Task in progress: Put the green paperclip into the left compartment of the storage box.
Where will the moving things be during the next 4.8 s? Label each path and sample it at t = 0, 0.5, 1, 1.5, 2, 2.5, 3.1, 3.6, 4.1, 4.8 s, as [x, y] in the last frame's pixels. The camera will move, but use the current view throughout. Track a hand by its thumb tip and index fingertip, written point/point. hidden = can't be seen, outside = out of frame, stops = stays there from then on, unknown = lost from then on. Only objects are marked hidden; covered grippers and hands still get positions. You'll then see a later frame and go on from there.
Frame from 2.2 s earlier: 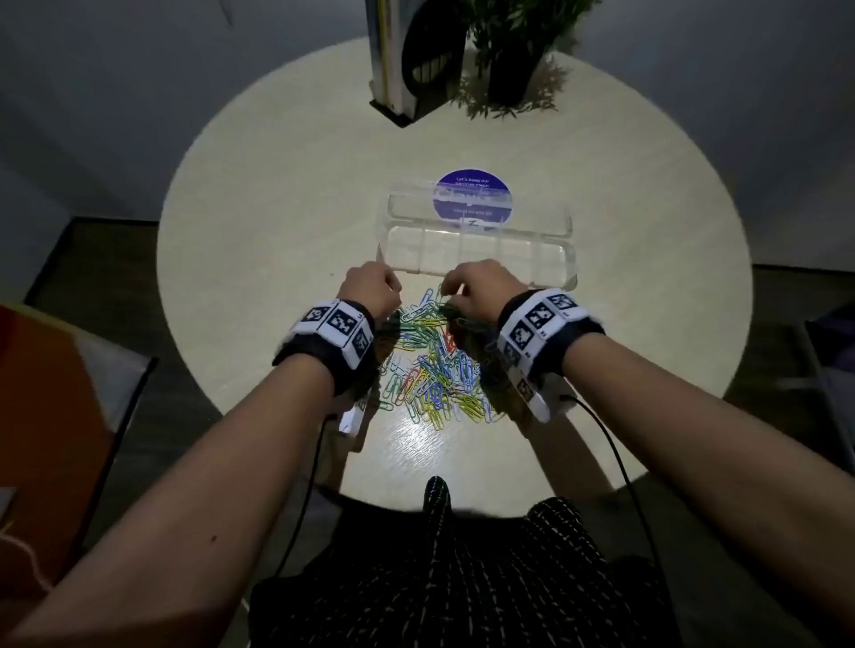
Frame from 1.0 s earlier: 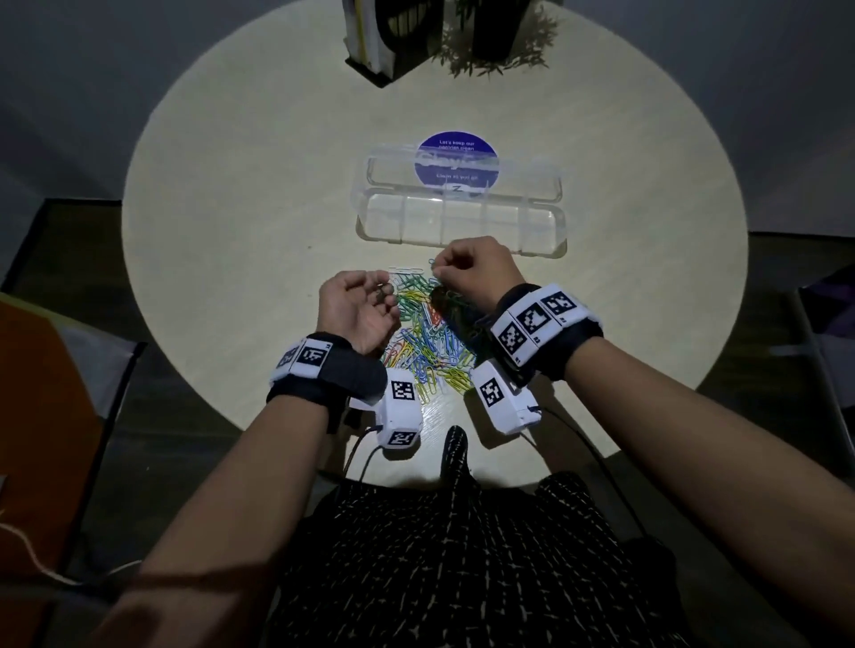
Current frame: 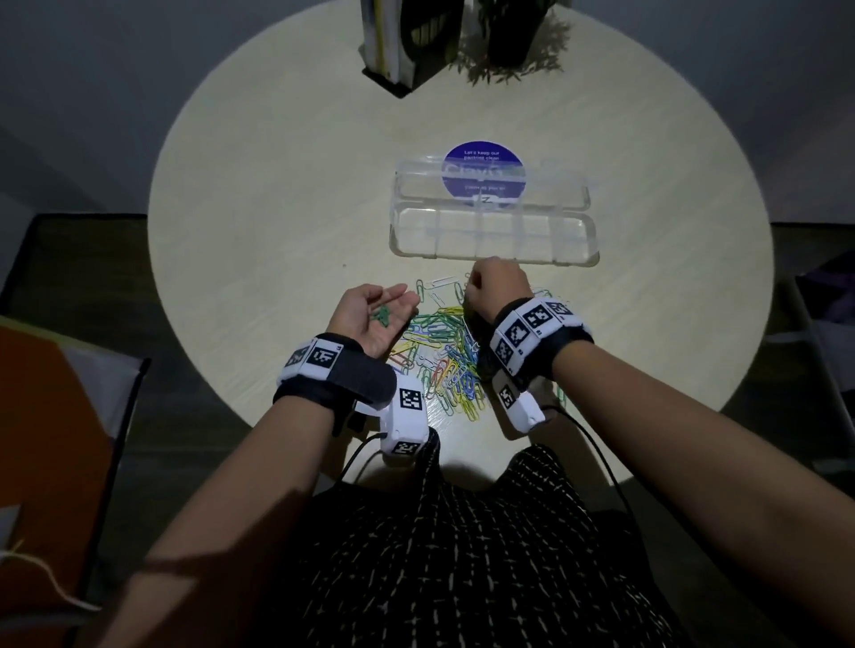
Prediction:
bunch of green paperclips: [382, 315] [406, 313] [360, 310] [350, 317] [367, 311] [362, 317] [373, 325] [374, 330] [361, 328] [355, 333]
left hand: [383, 291]/[406, 290] [399, 294]/[414, 298] [358, 285]/[372, 286] [348, 298]/[360, 295] [366, 293]/[377, 290] [363, 298]/[377, 295] [373, 302]/[378, 311] [379, 313]/[391, 303] [356, 300]/[361, 311] [351, 309]/[360, 312]
right hand: [477, 281]/[473, 285] [465, 264]/[460, 273] [458, 274]/[455, 276] [425, 284]/[425, 281] [472, 271]/[461, 273] [436, 295]/[439, 290] [419, 300]/[421, 299] [450, 294]/[446, 299] [415, 304]/[408, 305] [427, 300]/[426, 302]

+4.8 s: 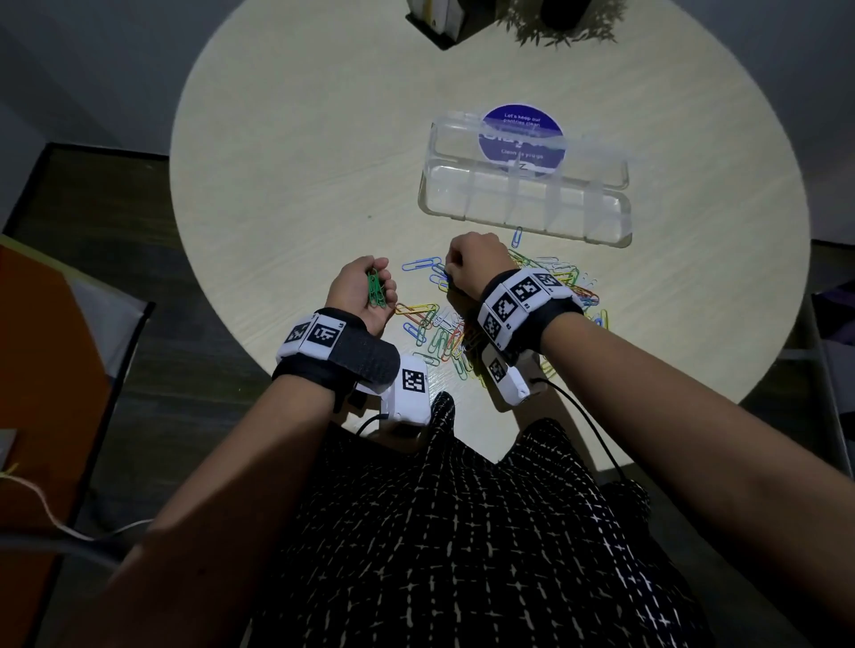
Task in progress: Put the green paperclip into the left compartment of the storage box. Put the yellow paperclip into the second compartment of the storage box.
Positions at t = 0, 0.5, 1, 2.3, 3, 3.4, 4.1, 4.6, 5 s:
bunch of green paperclips: [375, 287] [396, 284] [411, 280] [424, 279] [424, 280] [416, 277] hidden hidden hidden
left hand: [373, 262]/[383, 265] [394, 260]/[406, 264] [411, 257]/[422, 261] [426, 255]/[432, 262] [420, 255]/[434, 260] [411, 251]/[434, 257] [428, 177]/[437, 206] [481, 127]/[459, 143] [523, 135]/[507, 159]
right hand: [451, 263]/[450, 265] [516, 252]/[505, 247] [510, 266]/[501, 268] [506, 274]/[493, 278] [486, 281]/[478, 279] [483, 289]/[477, 295] [501, 263]/[500, 251] [506, 281]/[504, 267] [575, 257]/[559, 255]

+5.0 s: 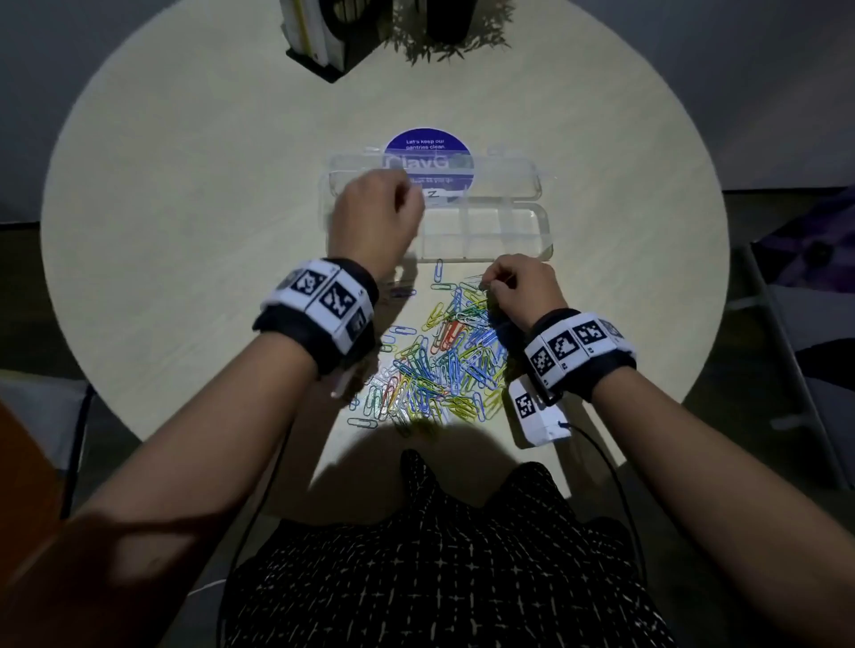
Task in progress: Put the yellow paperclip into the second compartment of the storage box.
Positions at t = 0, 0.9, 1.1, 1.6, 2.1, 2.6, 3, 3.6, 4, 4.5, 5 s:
left hand: [409, 178]/[402, 201] [423, 288]/[430, 290] [417, 286]/[437, 270] [400, 294]/[407, 303] [398, 290]/[426, 303] [384, 284]/[382, 309] [379, 287]/[382, 309] [389, 300]/[410, 307] [372, 310]/[369, 329] [352, 336]/[351, 351] [353, 335]/[353, 346]
right hand: [497, 283]/[483, 282] [470, 282]/[468, 271] [478, 280]/[476, 270] [475, 308]/[464, 303] [466, 289]/[461, 283] [461, 293]/[452, 292] [458, 313]/[452, 305] [461, 295]/[457, 291] [440, 315]/[432, 315] [447, 343]/[445, 340] [422, 350]/[426, 348]

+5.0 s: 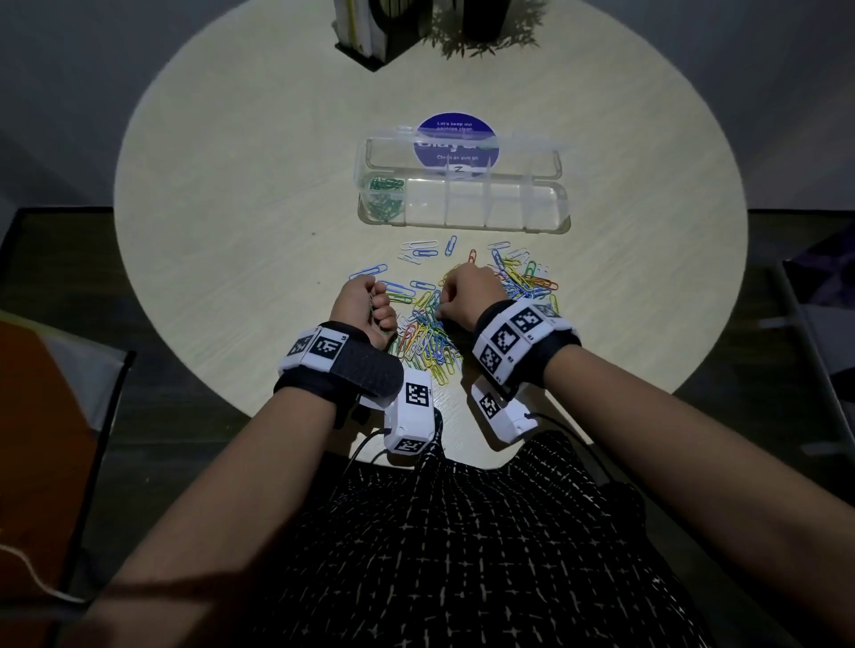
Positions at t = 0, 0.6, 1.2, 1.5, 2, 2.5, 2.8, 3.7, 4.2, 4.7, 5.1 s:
bunch of green paperclips: hidden [379, 314] [375, 314] [366, 316] [370, 316] [319, 306] [319, 311] [320, 326] stops
left hand: [377, 285]/[377, 289] [381, 282]/[381, 287] [367, 285]/[373, 289] [359, 289]/[364, 294] [360, 281]/[375, 289] [321, 289]/[320, 300] [316, 297]/[315, 306] [312, 301]/[316, 305] [309, 304]/[312, 308] stops
right hand: [440, 305]/[444, 305] [437, 292]/[427, 291] [442, 296]/[430, 289] [450, 301]/[436, 301] [368, 271]/[374, 261] [389, 282]/[391, 281] [411, 273]/[405, 275] [420, 293]/[415, 295] [404, 312]/[393, 310] [398, 302]/[389, 299] [390, 301]/[390, 294]

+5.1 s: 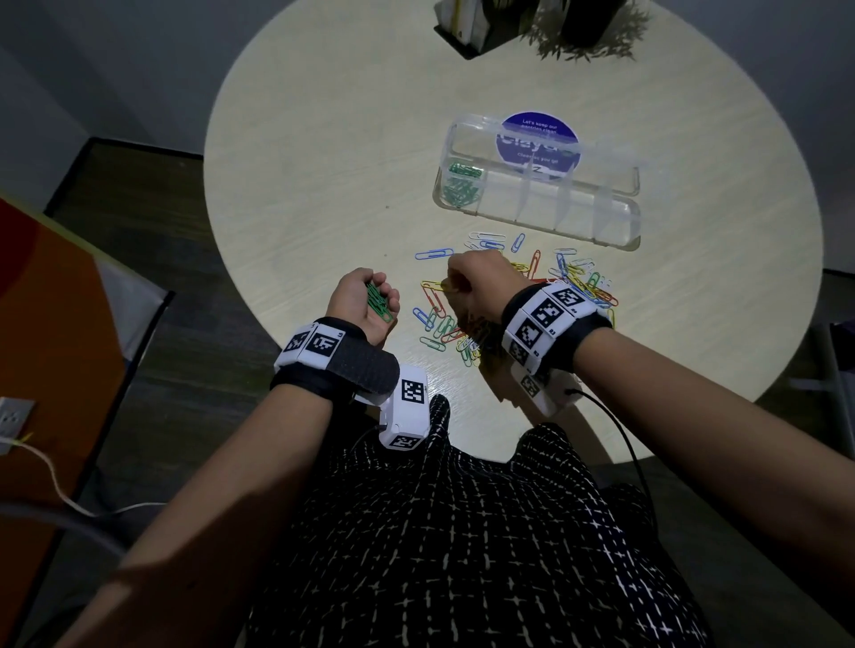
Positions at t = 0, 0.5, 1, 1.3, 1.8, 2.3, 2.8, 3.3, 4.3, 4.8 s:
bunch of green paperclips: [378, 301] [381, 299] [416, 277] hidden hidden hidden [460, 182] stops
left hand: [372, 276]/[379, 281] [373, 274]/[384, 279] [405, 250]/[424, 251] [434, 222]/[436, 232] [494, 98]/[477, 134] [532, 115]/[514, 136] [522, 288]/[520, 281] [517, 282]/[522, 287] [516, 282]/[514, 284] [513, 251]/[530, 266]
right hand: [454, 285]/[453, 279] [447, 299]/[439, 298] [438, 248]/[435, 247] [488, 228]/[483, 227] [553, 288]/[550, 286] [612, 285]/[601, 281] [579, 293]/[571, 289] [577, 290]/[572, 292] [552, 264]/[544, 271] [559, 252]/[557, 245]

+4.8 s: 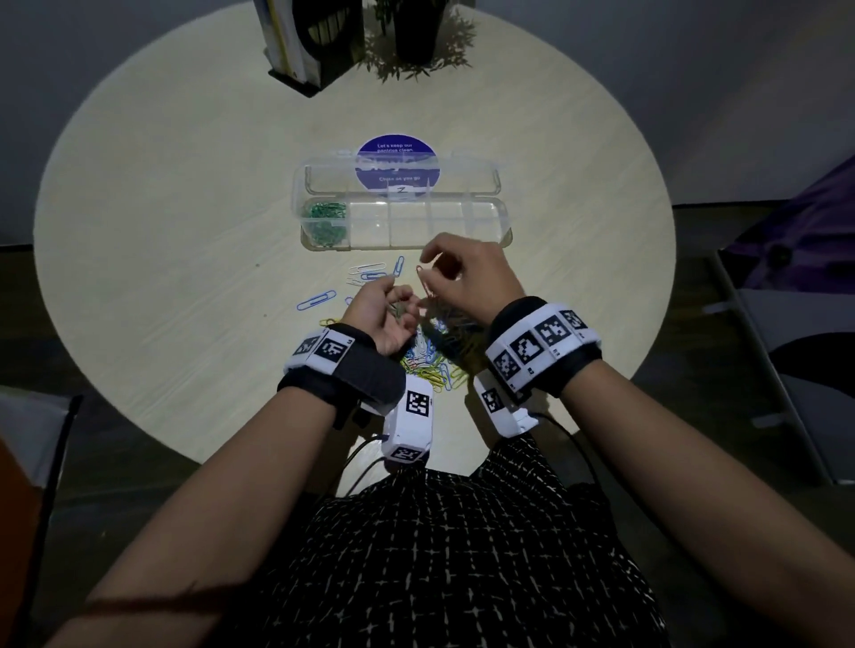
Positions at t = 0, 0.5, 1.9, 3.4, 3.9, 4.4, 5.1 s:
bunch of green paperclips: [397, 310] [383, 320] [377, 335] [369, 340] [346, 337] [326, 335] [327, 337]
left hand: [391, 278]/[406, 291] [382, 287]/[390, 289] [375, 304]/[388, 308] [361, 312]/[381, 313] [343, 310]/[349, 320] [325, 312]/[329, 316] [326, 315]/[332, 318]
right hand: [424, 273]/[423, 265] [518, 277]/[507, 278] [464, 271]/[457, 270] [421, 292]/[419, 296] [434, 310]/[438, 308] [429, 327]/[419, 328] [440, 320]/[434, 319]

